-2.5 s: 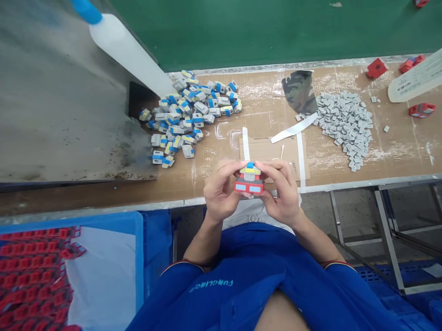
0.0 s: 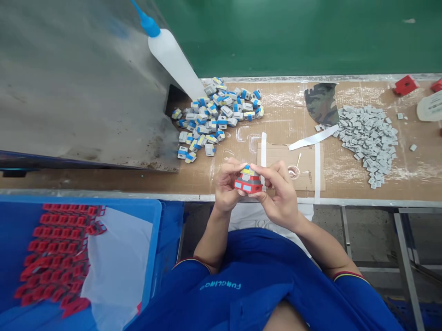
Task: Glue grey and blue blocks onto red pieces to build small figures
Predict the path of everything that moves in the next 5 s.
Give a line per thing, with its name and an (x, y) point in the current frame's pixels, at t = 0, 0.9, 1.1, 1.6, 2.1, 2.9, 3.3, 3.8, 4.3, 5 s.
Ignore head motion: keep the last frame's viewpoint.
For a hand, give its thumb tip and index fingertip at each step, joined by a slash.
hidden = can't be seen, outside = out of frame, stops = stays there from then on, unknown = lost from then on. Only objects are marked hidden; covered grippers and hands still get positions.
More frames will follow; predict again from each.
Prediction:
assembled red figure with grey, blue and yellow top: (248, 180) (241, 176) (242, 177) (243, 183) (260, 177) (258, 182) (254, 177) (251, 180) (247, 186) (250, 190)
left hand: (246, 196)/(245, 170) (237, 188)/(239, 168) (238, 192)/(238, 169) (246, 202)/(242, 170) (268, 193)/(261, 164) (264, 199)/(258, 167) (257, 195)/(255, 165) (251, 197)/(250, 166) (243, 204)/(240, 173) (239, 206)/(257, 181)
right hand: (251, 190)/(247, 166) (243, 185)/(241, 162) (244, 188)/(241, 163) (251, 198)/(246, 169) (267, 187)/(263, 160) (266, 194)/(263, 163) (260, 190)/(257, 160) (253, 191)/(256, 161) (248, 201)/(248, 171) (237, 202)/(245, 169)

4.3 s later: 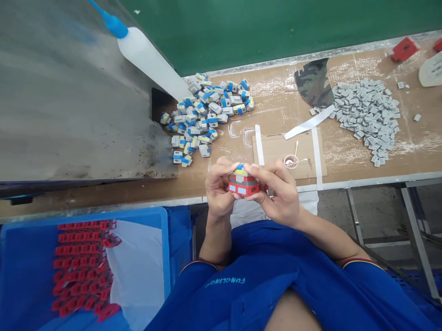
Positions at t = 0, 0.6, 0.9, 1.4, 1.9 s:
assembled red figure with grey, blue and yellow top: (243, 182) (249, 186) (251, 188) (255, 186) (254, 182)
left hand: (242, 201)/(235, 170) (240, 203)/(256, 175) unknown
right hand: (246, 197)/(241, 167) (236, 200)/(238, 165) (234, 199)/(236, 169) (244, 198)/(240, 170) (254, 203)/(249, 163)

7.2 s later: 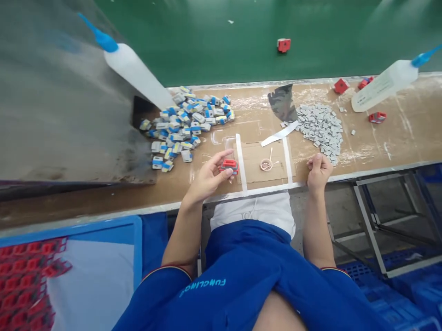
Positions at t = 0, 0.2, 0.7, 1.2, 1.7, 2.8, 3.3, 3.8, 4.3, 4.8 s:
red body piece with grey stripe and pale blue windows: (230, 166) (239, 172) (252, 174) (248, 174) (248, 172) (253, 174) stops
wooden cotton swab: (273, 165) (273, 165) (272, 164) (270, 162) (269, 164) (274, 164) (266, 169) (264, 171) (263, 170) (272, 163)
left hand: (236, 171)/(235, 154) (244, 174)/(241, 166) (248, 170)/(260, 168) (260, 185)/(254, 161) (258, 183)/(248, 165) (261, 187)/(254, 168) stops
right hand: (319, 152)/(310, 164) (307, 155)/(303, 161) (274, 163)/(271, 164) (272, 160)/(269, 162) (268, 161)/(270, 168) (280, 160)/(280, 162) (267, 168)/(266, 170) (263, 169)/(262, 172) (261, 169)/(260, 173) (276, 162)/(275, 163)

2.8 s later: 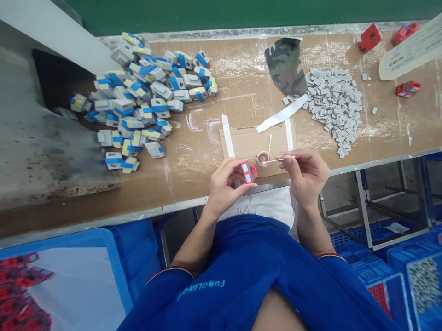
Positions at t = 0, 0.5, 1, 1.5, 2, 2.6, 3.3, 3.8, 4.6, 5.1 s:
wooden cotton swab: (275, 161) (265, 168) (263, 171) (262, 170) (273, 160) stops
small flat grey block: hidden hidden hidden hidden hidden hidden (340, 152) (323, 173) (255, 179) (253, 178)
right hand: (284, 157)/(284, 158) (266, 168)/(265, 171) (261, 170)/(260, 174) (259, 171)/(257, 175) (279, 161)/(277, 162) (342, 151)/(339, 148) (338, 157)/(334, 154) (319, 171)/(320, 166) (252, 180)/(256, 179) (252, 179)/(252, 183)

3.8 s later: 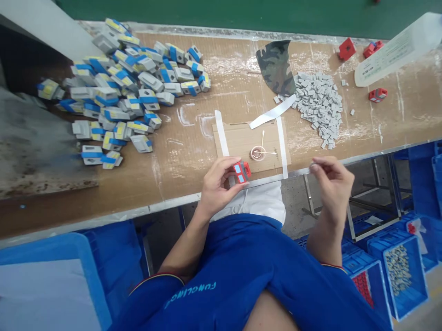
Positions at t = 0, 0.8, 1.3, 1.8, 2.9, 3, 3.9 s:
small flat grey block: (311, 166) (249, 173) (247, 171) hidden hidden hidden hidden
left hand: (249, 186)/(241, 161) (249, 184)/(244, 163) (247, 185)/(242, 163) (248, 186)/(243, 164) (245, 188)/(246, 164) (245, 189)/(246, 165) (244, 189)/(243, 172)
right hand: (308, 165)/(309, 160) (247, 173)/(250, 173) (247, 172)/(247, 177) (246, 172)/(248, 178) (244, 185)/(252, 188) (243, 185)/(251, 188) (243, 183)/(248, 187)

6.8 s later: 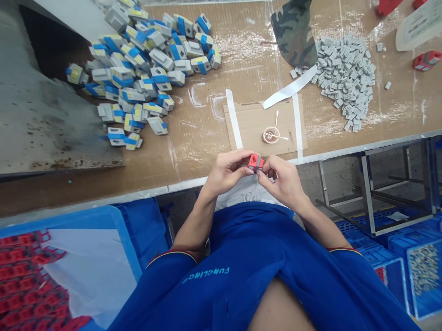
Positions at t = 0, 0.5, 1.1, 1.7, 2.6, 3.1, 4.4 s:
red body piece with grey stripe and pale blue windows: (256, 163) (255, 166) (250, 163) (248, 169) (259, 164) stops
wooden cotton swab: (279, 137) (279, 137) (279, 137) (279, 137) (276, 136) (275, 130) (271, 156)
left hand: (258, 174)/(259, 158) (257, 176)/(261, 159) (253, 173)/(255, 155) (252, 183)/(253, 161) (263, 178)/(263, 156) (262, 177)/(262, 156) (263, 174)/(261, 155)
right hand: (259, 173)/(267, 180) (258, 174)/(263, 182) (257, 173)/(256, 177) (258, 175)/(260, 185) (280, 139)/(274, 137) (278, 130)/(275, 134) (278, 155)/(280, 155)

